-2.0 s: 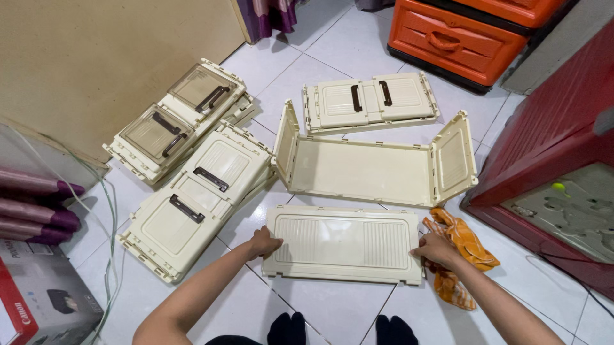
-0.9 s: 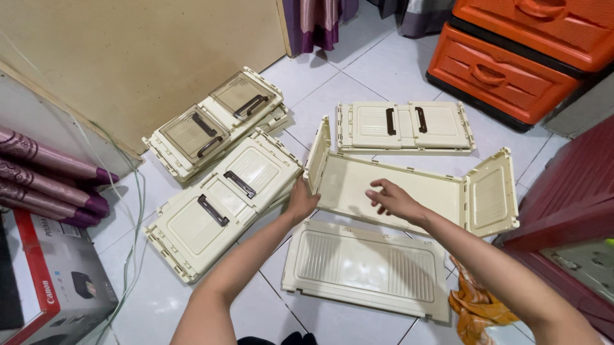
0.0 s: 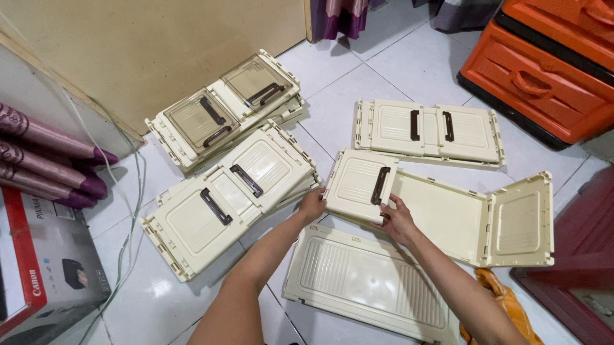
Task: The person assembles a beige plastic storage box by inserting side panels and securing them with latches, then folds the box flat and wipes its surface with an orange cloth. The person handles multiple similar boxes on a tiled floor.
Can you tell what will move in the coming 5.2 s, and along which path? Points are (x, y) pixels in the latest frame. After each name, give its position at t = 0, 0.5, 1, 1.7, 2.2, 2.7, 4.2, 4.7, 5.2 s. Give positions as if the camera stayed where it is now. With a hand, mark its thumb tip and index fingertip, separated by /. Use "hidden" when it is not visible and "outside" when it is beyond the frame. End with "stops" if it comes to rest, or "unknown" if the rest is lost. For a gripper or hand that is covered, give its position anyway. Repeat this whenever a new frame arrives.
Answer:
beige side panel with brown handle: (362, 186) (362, 187) (362, 187) (362, 186) (368, 177) (363, 204) (323, 269) stops
beige side panel with brown handle: (519, 222) (519, 222) (519, 222) (519, 222) (519, 222) (519, 222) (526, 189) (520, 196) (462, 206)
left hand: (326, 200)/(326, 188) (327, 201)/(330, 188) (326, 201)/(330, 181) (329, 205)/(334, 183) (327, 205)/(332, 180) (328, 193)/(329, 191) (342, 225)/(333, 197) (472, 198)/(459, 202) (448, 210)/(435, 206)
right hand: (382, 204)/(385, 195) (387, 201)/(386, 198) (388, 197)/(390, 197) (377, 206)/(374, 207) (393, 183)/(390, 186) (394, 221)/(387, 226) (490, 212)/(502, 199) (531, 220)/(550, 212) (511, 237)/(506, 233)

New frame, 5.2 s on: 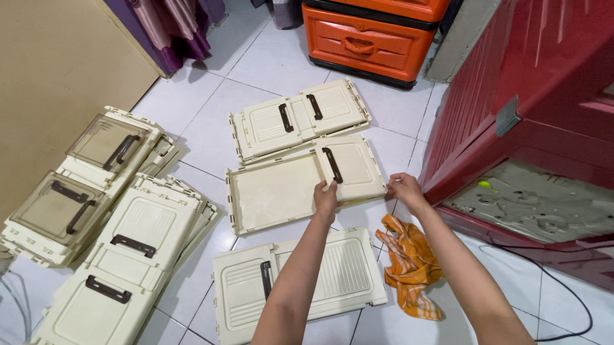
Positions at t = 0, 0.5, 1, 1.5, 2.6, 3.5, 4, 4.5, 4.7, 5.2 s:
long ribbed beige panel: (319, 278) (319, 278) (319, 278) (319, 278) (300, 274) (303, 274) (303, 271) (304, 263) (303, 239) (300, 184)
beige side panel with brown handle: (245, 292) (245, 292) (245, 292) (245, 292) (253, 292) (253, 289) (253, 286) (250, 282) (247, 256) (249, 192)
beige side panel with brown handle: (350, 170) (344, 179) (338, 174) (342, 187) (332, 271) (330, 268) (328, 266) (332, 259) (334, 235) (330, 177)
left hand: (335, 180)/(328, 181) (316, 190)/(320, 198) (313, 190)/(323, 196) (310, 197)/(318, 206) (236, 281)/(222, 273) (229, 279)/(235, 287) (231, 280)/(235, 284) (228, 276)/(230, 274) (225, 251)/(228, 245) (226, 185)/(219, 186)
right hand: (389, 178)/(387, 176) (376, 204)/(372, 192) (376, 203)/(373, 189) (385, 186)/(381, 184) (353, 256)/(357, 246) (358, 247)/(362, 252) (354, 250)/(359, 252) (359, 241)/(365, 235) (361, 217)/(369, 212) (356, 165)/(367, 159)

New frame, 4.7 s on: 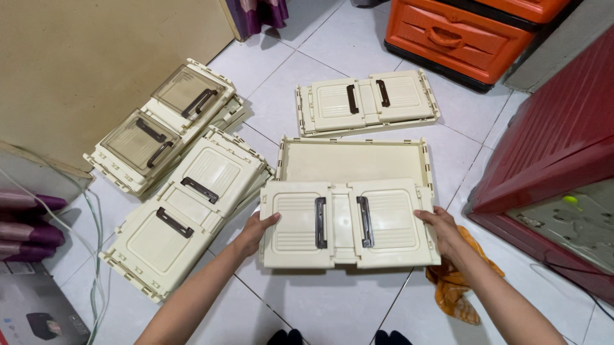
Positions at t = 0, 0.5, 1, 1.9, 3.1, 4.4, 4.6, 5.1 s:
long ribbed beige panel: (343, 222) (349, 166) (348, 166) (352, 166) (359, 167) (363, 89) (361, 91) (364, 87)
beige side panel with brown handle: (297, 224) (307, 165) (308, 167) (315, 167) (320, 168) (330, 96) (328, 97) (330, 89)
beige side panel with brown handle: (389, 222) (394, 168) (388, 168) (390, 169) (398, 169) (397, 84) stops
beige box base tray: (354, 165) (354, 165) (354, 165) (354, 165) (363, 174) (368, 96) stops
left hand: (279, 215)/(280, 211) (288, 153)/(279, 153) (291, 156)/(281, 155) (297, 162)/(285, 154) (282, 175)/(280, 174) (294, 109)/(290, 107) (288, 113)/(291, 118) (300, 112)/(295, 113)
right hand: (416, 212)/(423, 209) (419, 159)/(430, 155) (411, 157)/(424, 152) (410, 156)/(412, 151) (439, 188)/(438, 177) (430, 96)/(446, 93) (432, 96)/(451, 95) (423, 106)/(442, 97)

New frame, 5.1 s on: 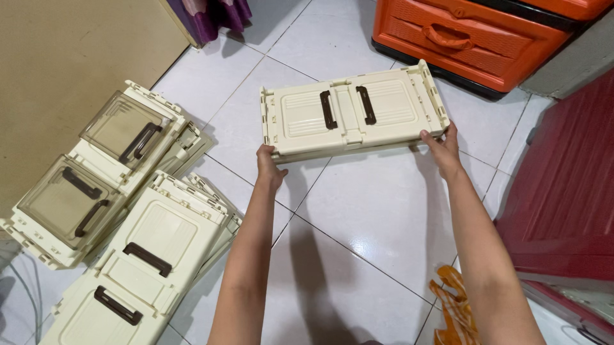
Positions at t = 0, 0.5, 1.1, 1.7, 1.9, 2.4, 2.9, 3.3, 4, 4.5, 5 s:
orange cloth: (453, 307) (453, 307) (453, 307) (450, 314) (442, 309) (295, 197) (252, 280) (256, 282) (237, 298) (218, 298) (160, 273)
beige side panel with brown handle: (103, 324) (103, 324) (103, 324) (103, 324) (103, 324) (103, 324) (103, 324) (114, 324) (123, 323) (113, 316) (129, 296)
left hand: (273, 145)/(268, 142) (274, 137)/(268, 135) (347, 202)/(344, 207) (400, 274)/(390, 247) (394, 272)/(382, 246) (287, 263)/(288, 232) (134, 264)/(136, 245) (82, 323)/(53, 344) (91, 328)/outside (61, 324)/(60, 326) (77, 333)/(54, 293)
right hand: (422, 132)/(445, 117) (425, 134)/(451, 119) (427, 204)/(426, 210) (459, 325)/(453, 279) (447, 282)/(436, 262) (289, 269)/(291, 231) (206, 303)/(177, 295) (196, 280)/(221, 291) outside/(144, 303) (150, 312)/(147, 305) outside/(47, 319)

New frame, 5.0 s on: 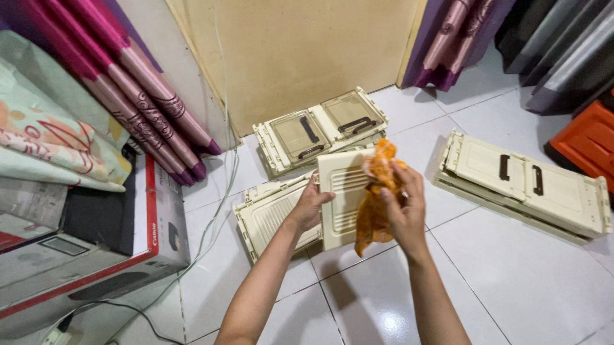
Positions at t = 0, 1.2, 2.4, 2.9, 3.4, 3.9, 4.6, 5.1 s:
orange cloth: (378, 196) (403, 225) (403, 232) (370, 228) (398, 244) (410, 235) (400, 222) (402, 219)
beige side panel with brown handle: (347, 198) (382, 230) (380, 201) (353, 184) (355, 198) (366, 203) (366, 207) (370, 211)
left hand: (335, 195)/(330, 167) (364, 227)/(376, 198) (343, 183)/(371, 191) (315, 170)/(344, 169) (315, 175)/(343, 173) (323, 175)/(356, 176) (333, 181)/(363, 181) (340, 189)/(363, 188)
right hand: (384, 192)/(389, 167) (371, 184)/(383, 168) (365, 204)/(378, 179) (354, 238)/(356, 217) (395, 228)/(403, 205) (389, 213)/(417, 197) (380, 212)/(388, 200) (389, 193)/(385, 181)

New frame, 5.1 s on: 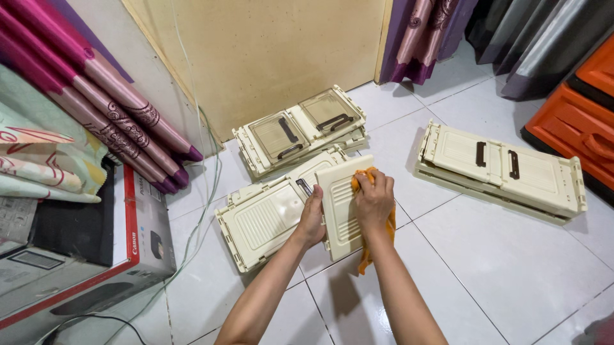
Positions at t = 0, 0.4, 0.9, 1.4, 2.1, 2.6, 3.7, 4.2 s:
orange cloth: (376, 211) (369, 218) (376, 211) (374, 229) (354, 245) (379, 240) (354, 208) (355, 220)
beige side panel with brown handle: (348, 206) (351, 206) (345, 206) (335, 195) (351, 199) (351, 208) (331, 226) (355, 226)
left hand: (315, 186)/(339, 184) (322, 189)/(340, 189) (318, 185)/(337, 181) (300, 180)/(325, 176) (306, 184)/(333, 183) (316, 188)/(345, 187) (305, 193)/(333, 197) (340, 201)/(347, 192)
right hand: (364, 187)/(359, 175) (331, 197)/(330, 188) (361, 183)/(362, 170) (358, 202)/(359, 190) (323, 231)/(323, 221) (353, 193)/(357, 184) (360, 138)/(366, 121) (354, 199)/(381, 188)

